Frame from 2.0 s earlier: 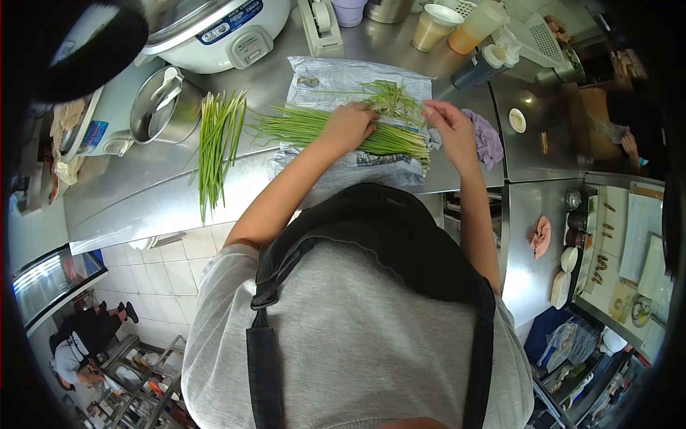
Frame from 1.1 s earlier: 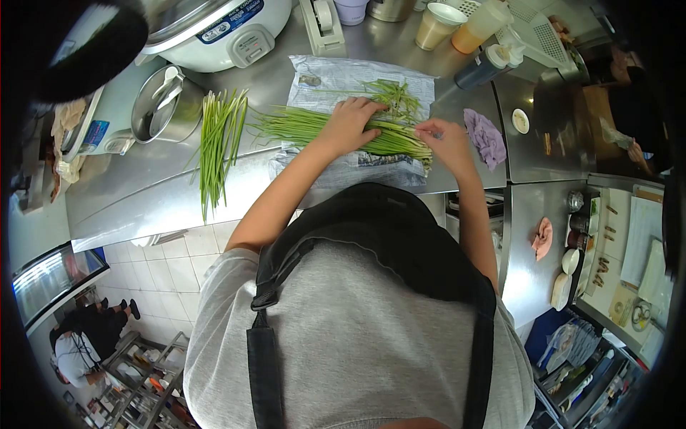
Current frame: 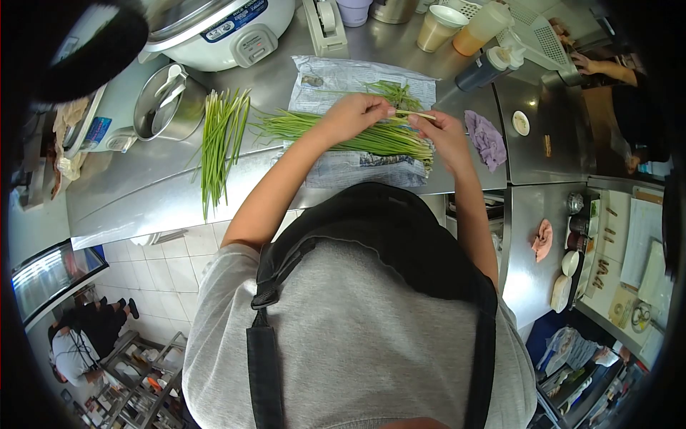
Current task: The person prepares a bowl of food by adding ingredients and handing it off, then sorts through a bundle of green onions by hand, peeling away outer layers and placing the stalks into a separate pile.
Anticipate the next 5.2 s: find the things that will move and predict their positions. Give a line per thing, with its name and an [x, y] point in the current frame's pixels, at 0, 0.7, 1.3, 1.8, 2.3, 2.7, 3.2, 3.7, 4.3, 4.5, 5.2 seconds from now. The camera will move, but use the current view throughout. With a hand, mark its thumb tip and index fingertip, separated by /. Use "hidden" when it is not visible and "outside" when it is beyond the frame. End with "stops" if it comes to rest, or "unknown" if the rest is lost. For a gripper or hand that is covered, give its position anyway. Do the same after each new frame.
pair of green onion stalks: [354, 114] [302, 89] [331, 106] [357, 108] [314, 81] [321, 84] [319, 79] [329, 77] [347, 96] [348, 95] [277, 80]
left hand: [390, 113]/[388, 115] [321, 61]/[335, 75] [360, 85]/[370, 104] [369, 89]/[370, 108] [295, 31]/[307, 35] [298, 34]/[314, 34] [303, 42]/[319, 37] [314, 47]/[331, 45] [321, 43]/[336, 39] [314, 43]/[329, 38] [244, 54]/[254, 46]
right hand: [413, 118]/[411, 116] [450, 108]/[439, 107] [420, 101]/[423, 100] [429, 64]/[420, 58] [365, 124]/[354, 136] [347, 130]/[337, 148] [369, 119]/[359, 113] [348, 110]/[346, 114] [351, 108]/[333, 128] [351, 109]/[340, 126] [374, 130]/[368, 147]

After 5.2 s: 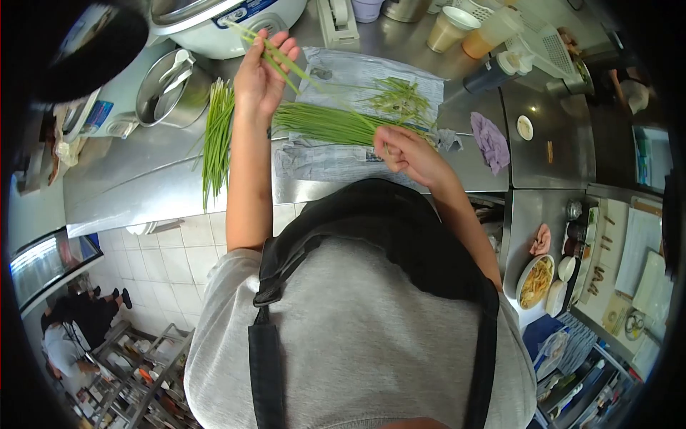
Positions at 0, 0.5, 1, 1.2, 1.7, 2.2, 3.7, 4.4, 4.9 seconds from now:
pair of green onion stalks: [289, 70] [222, 120] hidden hidden hidden hidden hidden hidden hidden
white bowl of noodles: [535, 282] [535, 282] [535, 282] [535, 282] [535, 282] [538, 282] [533, 236] stops
pink cloth: [540, 239] [540, 239] [540, 239] [540, 239] [557, 246] [560, 249] [573, 275] [546, 263] [545, 267]
purple cloth: [490, 142] [490, 142] [484, 145] [500, 172] [507, 177] [509, 171] stops
left hand: [257, 40]/[268, 33] [217, 110]/[210, 101] [378, 90]/[384, 69] [492, 164]/[504, 152] [522, 196]/[526, 189] [534, 263]/[537, 251] [517, 220]/[521, 205] [561, 221]/[559, 218] [554, 221]/[552, 217]
right hand: [385, 126]/[378, 142] [435, 87]/[433, 88] [481, 148]/[485, 146] [506, 164]/[514, 159] [560, 245]/[564, 244] [575, 265]/[569, 261] [575, 278]/[574, 278] [557, 234]/[556, 234] [548, 258]/[545, 262]

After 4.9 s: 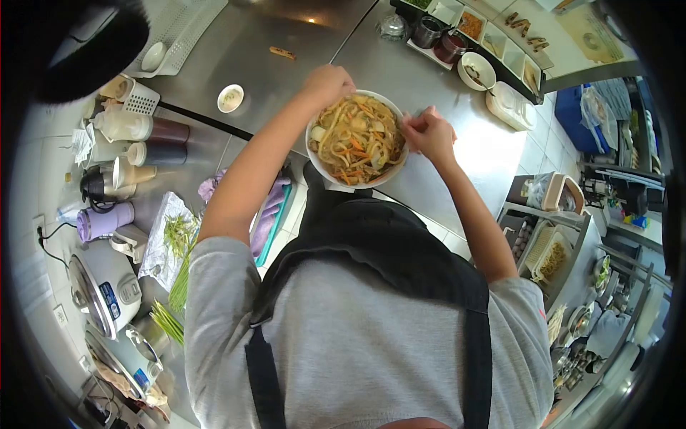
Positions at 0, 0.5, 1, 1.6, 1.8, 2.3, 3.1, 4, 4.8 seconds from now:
white bowl of noodles: [357, 138] [374, 134] [382, 128] [393, 126] [397, 125] [396, 125] [395, 109] stops
pink cloth: [420, 131] [431, 138] [440, 143] [436, 164] [433, 165] [436, 164] [418, 167] [437, 162] [454, 156]
left hand: [351, 91]/[349, 90] [377, 86]/[376, 86] [388, 81]/[388, 81] [370, 83]/[367, 85] [361, 93]/[357, 103] [358, 138]/[363, 147] [401, 180]/[397, 171] [355, 145]/[360, 149] [275, 50]/[277, 35]
right hand: [405, 124]/[413, 127] [415, 107]/[423, 112] [424, 106]/[430, 106] [438, 147]/[443, 153] [439, 150]/[440, 159] [439, 148]/[441, 158] [408, 162]/[425, 153] [471, 153]/[470, 150] [426, 13]/[423, 3]

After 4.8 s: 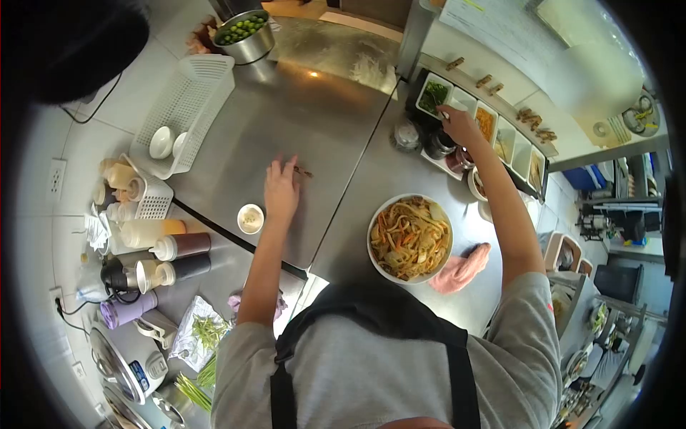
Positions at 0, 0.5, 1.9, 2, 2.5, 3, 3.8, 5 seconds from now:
wooden clothespin: [302, 172] [338, 183] [327, 220] [327, 225] [327, 232] [356, 205] [334, 219] [328, 247]
small metal spoon: [437, 110] [437, 110] [466, 167] [460, 126] [470, 136] stops
metal condiment spoon: [487, 191] [487, 191] [487, 191] [487, 191] [487, 191] [489, 188] [487, 192] [501, 211]
left hand: [293, 177]/[294, 160] [331, 189]/[330, 182] [316, 222]/[315, 211] [315, 226]/[314, 215] [315, 235]/[313, 225] [347, 205]/[347, 193] [324, 222]/[323, 210] [320, 257]/[315, 241]
right hand: [442, 123]/[439, 109] [451, 118]/[445, 112] [480, 202]/[476, 188] [481, 159]/[477, 147] [478, 121]/[482, 123] [489, 202]/[492, 193] [491, 203]/[486, 193] [503, 218]/[502, 207]

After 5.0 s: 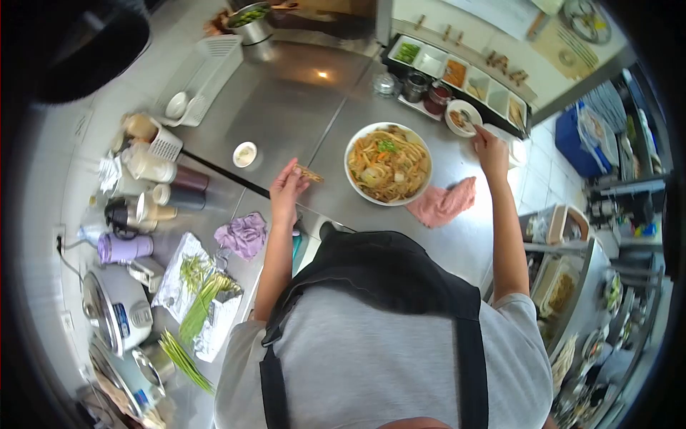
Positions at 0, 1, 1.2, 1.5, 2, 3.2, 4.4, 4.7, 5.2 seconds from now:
purple cloth: [241, 235] [241, 235] [241, 235] [232, 241] [231, 244] [231, 245] hidden hidden [235, 237]
wooden clothespin: [310, 174] [355, 190] [366, 202] [356, 205] [375, 184] [365, 203] [542, 176] [575, 172] [491, 42]
left hand: [297, 169]/[296, 160] [346, 182]/[339, 157] [280, 197]/[274, 185] [250, 220]/[247, 216] [249, 219]/[243, 211] [248, 218]/[244, 212] [281, 204]/[272, 190] [256, 209]/[249, 198] [259, 212]/[251, 202]
right hand: [477, 135]/[476, 127] [382, 181]/[376, 173] [383, 180]/[375, 174] [370, 188]/[365, 176] [392, 160]/[388, 150] [379, 174]/[370, 170] [379, 196]/[372, 187] [575, 167]/[565, 155] [473, 44]/[480, 44]

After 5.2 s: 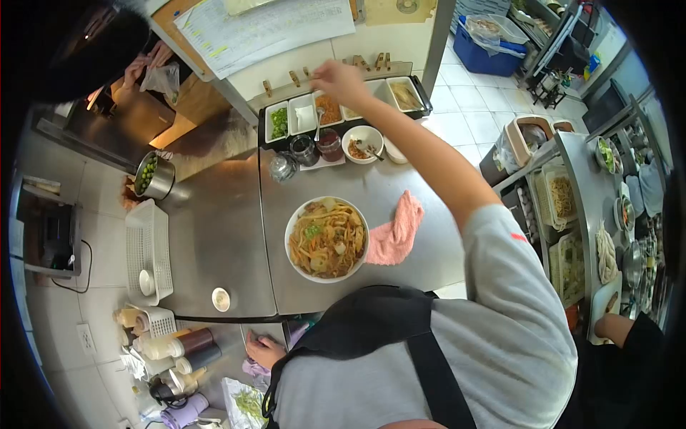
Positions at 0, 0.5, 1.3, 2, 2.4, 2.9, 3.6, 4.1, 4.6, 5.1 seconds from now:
white bowl of noodles: [326, 239] [326, 239] [326, 239] [326, 239] [326, 239] [326, 239] [326, 239] [326, 239] [300, 245] [223, 243]
wooden clothespin: [267, 88] [267, 88] [267, 88] [273, 134] [207, 213] [233, 172] [261, 136] [295, 202] [271, 210] [199, 221]
left hand: [260, 338]/[250, 334] [255, 324]/[244, 319] [258, 335]/[249, 333] [246, 324]/[233, 325] [252, 218]/[234, 205] [242, 283]/[235, 273] [273, 278]/[279, 271] [262, 283]/[266, 272] [229, 331]/[231, 323] [76, 307]/[66, 302]
right hand: [311, 83]/[317, 76] [276, 61]/[275, 59] [274, 79]/[276, 75] [283, 140]/[292, 130] [199, 214]/[193, 184] [285, 94]/[290, 87] [249, 129]/[251, 127] [289, 201]/[284, 186] [329, 230]/[328, 226] [240, 223]/[245, 220]

